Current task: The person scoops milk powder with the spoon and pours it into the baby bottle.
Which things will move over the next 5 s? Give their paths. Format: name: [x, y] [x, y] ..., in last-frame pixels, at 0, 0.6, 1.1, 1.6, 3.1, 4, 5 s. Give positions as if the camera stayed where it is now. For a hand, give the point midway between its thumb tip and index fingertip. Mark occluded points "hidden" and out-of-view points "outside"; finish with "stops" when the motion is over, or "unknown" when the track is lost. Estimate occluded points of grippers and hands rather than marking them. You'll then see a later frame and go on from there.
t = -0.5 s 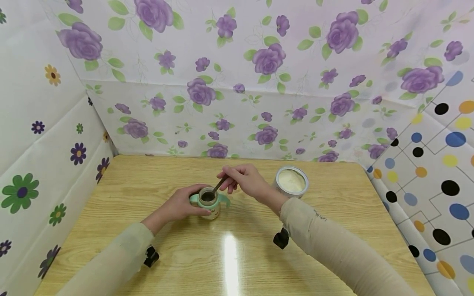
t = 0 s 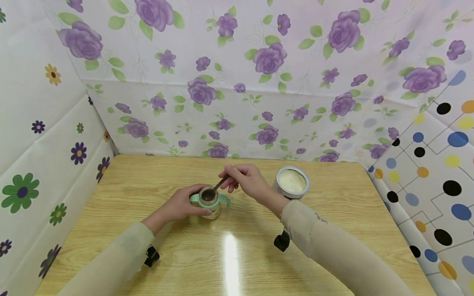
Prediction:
dark metal spoon: [218, 186] [220, 184] [240, 165] [295, 159] [300, 178] [303, 172] [304, 187]
left hand: [211, 198] [211, 198] [211, 198] [211, 198] [270, 177] [284, 184] [285, 184]
right hand: [220, 172] [223, 171] [254, 152] [310, 151] [307, 170] [308, 164] [308, 181]

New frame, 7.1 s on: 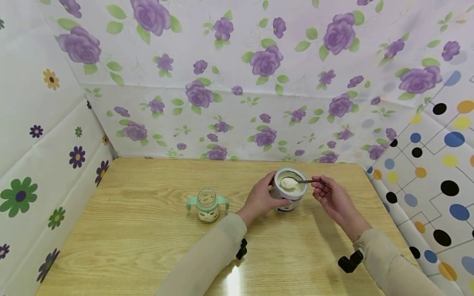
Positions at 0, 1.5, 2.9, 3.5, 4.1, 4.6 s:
dark metal spoon: [302, 182] [302, 181] [300, 181] [300, 181] [301, 169] [261, 161]
left hand: [283, 186] [280, 182] [208, 194] [209, 198] stops
right hand: [313, 175] [313, 176] [311, 176] [312, 176] [314, 164] [276, 153]

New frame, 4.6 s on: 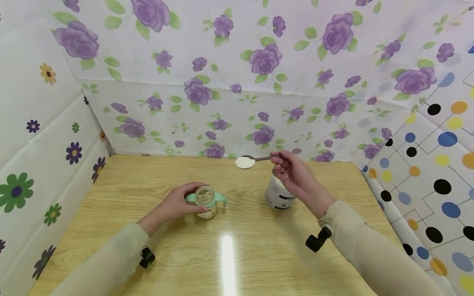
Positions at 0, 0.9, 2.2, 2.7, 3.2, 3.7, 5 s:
dark metal spoon: [259, 160] [220, 182] [214, 187] [214, 187] [216, 187] [215, 188] [287, 160]
right hand: [274, 151] [232, 170] [219, 171] [217, 176] [219, 179] [217, 177] [300, 151]

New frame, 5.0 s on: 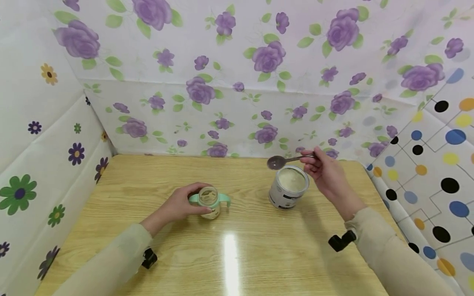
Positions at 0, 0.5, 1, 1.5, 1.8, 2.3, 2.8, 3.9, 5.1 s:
dark metal spoon: [291, 160] [304, 175] [301, 177] [301, 177] [302, 177] [302, 178] [308, 176] [299, 171] [301, 179]
left hand: [210, 197] [211, 198] [210, 196] [243, 176] [275, 176] [282, 181] [286, 182] stops
right hand: [304, 150] [314, 164] [309, 168] [307, 169] [306, 170] [306, 170] [311, 170] [300, 164] [302, 171]

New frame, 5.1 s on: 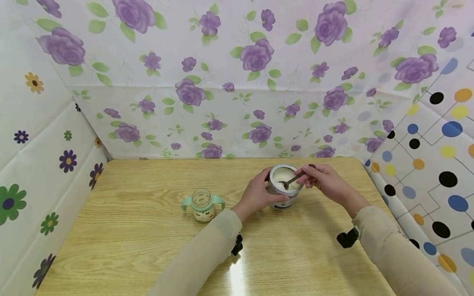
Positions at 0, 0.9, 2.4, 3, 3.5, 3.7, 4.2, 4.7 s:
left hand: [280, 182] [280, 182] [280, 182] [280, 182] [279, 182] [279, 182] [278, 181] [269, 173]
right hand: [296, 170] [306, 165] [310, 170] stops

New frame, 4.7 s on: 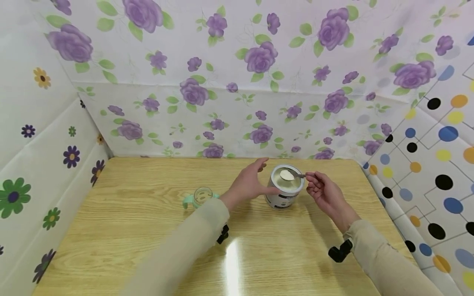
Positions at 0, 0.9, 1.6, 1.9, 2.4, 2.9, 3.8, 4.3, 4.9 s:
dark metal spoon: [299, 176] [300, 176] [301, 177] [302, 170] [276, 155] [228, 169] [215, 185] stops
left hand: [271, 173] [211, 183] [206, 198] stops
right hand: [307, 171] [307, 171] [309, 172] [311, 166] [287, 149] [238, 159] [220, 172] [219, 170] [217, 170]

